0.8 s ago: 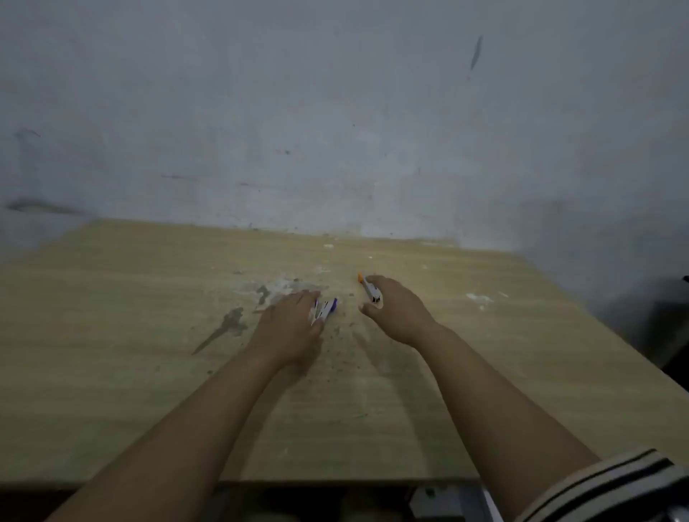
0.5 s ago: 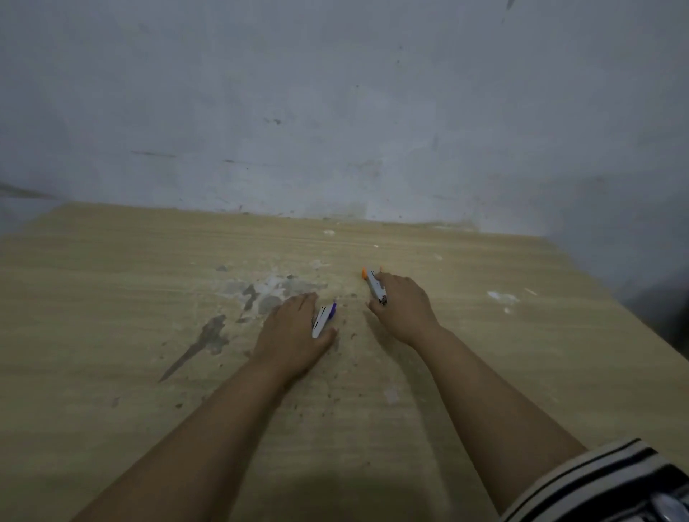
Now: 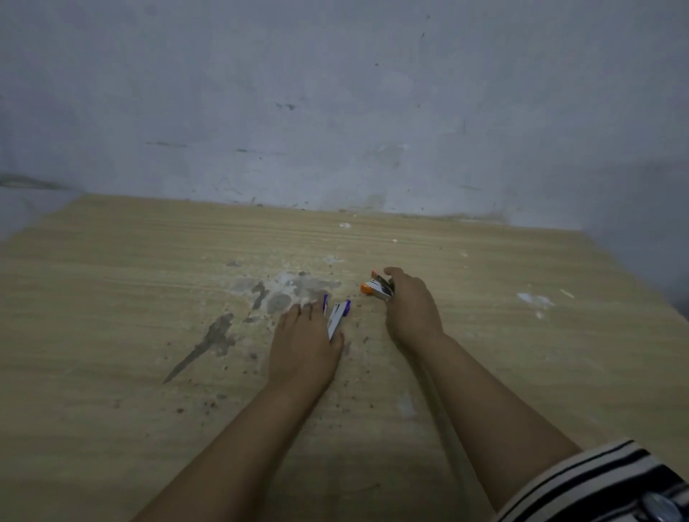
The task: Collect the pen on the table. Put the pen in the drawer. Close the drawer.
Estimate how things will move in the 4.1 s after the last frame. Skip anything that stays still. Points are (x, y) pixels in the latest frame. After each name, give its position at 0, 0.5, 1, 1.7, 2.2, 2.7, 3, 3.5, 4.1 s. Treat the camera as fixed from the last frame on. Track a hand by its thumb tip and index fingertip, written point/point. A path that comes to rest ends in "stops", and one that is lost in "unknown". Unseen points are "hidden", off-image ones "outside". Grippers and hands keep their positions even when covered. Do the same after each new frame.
purple and white stapler: (334, 320) (400, 407) outside outside outside outside outside outside hidden
orange and white stapler: (382, 287) (500, 402) outside outside outside outside outside outside hidden
white desk drawer: outside outside outside outside outside outside outside outside (586, 484)
left hand: (339, 324)/(319, 297) (377, 411)/(389, 369) outside outside outside outside outside outside outside
right hand: (395, 296)/(389, 266) (510, 406)/(485, 368) outside outside outside outside outside outside outside/(649, 519)

